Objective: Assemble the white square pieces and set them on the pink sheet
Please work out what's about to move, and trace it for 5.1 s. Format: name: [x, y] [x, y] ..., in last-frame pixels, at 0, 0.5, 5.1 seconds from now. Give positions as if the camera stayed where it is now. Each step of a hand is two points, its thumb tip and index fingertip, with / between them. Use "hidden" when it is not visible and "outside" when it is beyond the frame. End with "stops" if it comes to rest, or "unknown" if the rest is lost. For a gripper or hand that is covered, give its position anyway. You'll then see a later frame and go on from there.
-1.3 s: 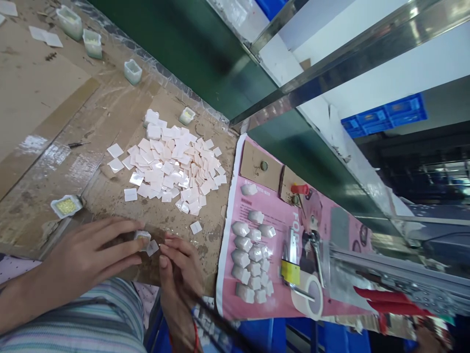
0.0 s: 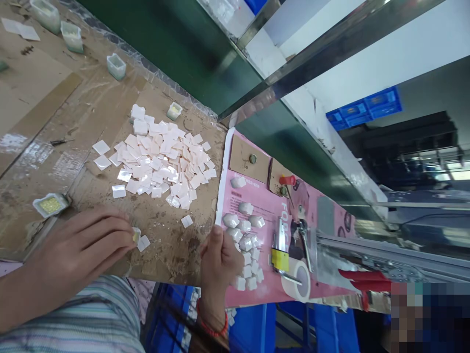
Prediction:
small white box with yellow filling: [135, 235] [123, 237] hidden
left hand: [124, 240]/[131, 242] [94, 237]/[113, 227] unknown
right hand: [213, 224]/[204, 246] [183, 202]/[181, 201] unknown

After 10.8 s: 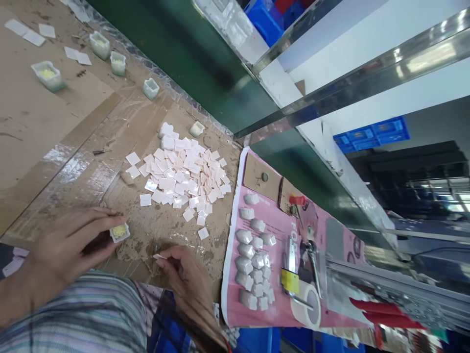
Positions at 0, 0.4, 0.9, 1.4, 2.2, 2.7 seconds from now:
small white box with yellow filling: hidden [128, 247] [127, 244] [128, 243] [135, 247] [139, 247]
flat white square piece: [158, 256] [172, 239] hidden hidden hidden hidden
flat white square piece: hidden hidden hidden [173, 219] [173, 229] [169, 225]
right hand: [163, 257]/[160, 258] [179, 243]/[175, 234] [168, 193]/[159, 182] [175, 237]/[165, 221] [178, 232]/[177, 228] [168, 230]/[173, 225]

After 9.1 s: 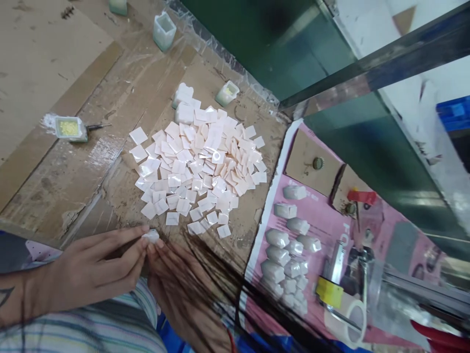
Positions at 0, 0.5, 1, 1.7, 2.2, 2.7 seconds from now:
small white box with yellow filling: [151, 238] [150, 238] [149, 238] [148, 240] [144, 243] [144, 248]
flat white square piece: [152, 235] [152, 236] [150, 234] [149, 237] [146, 240] [145, 244]
left hand: [123, 257]/[146, 261] [125, 257]/[150, 255] [128, 254]/[149, 252] [129, 255]/[149, 255] unknown

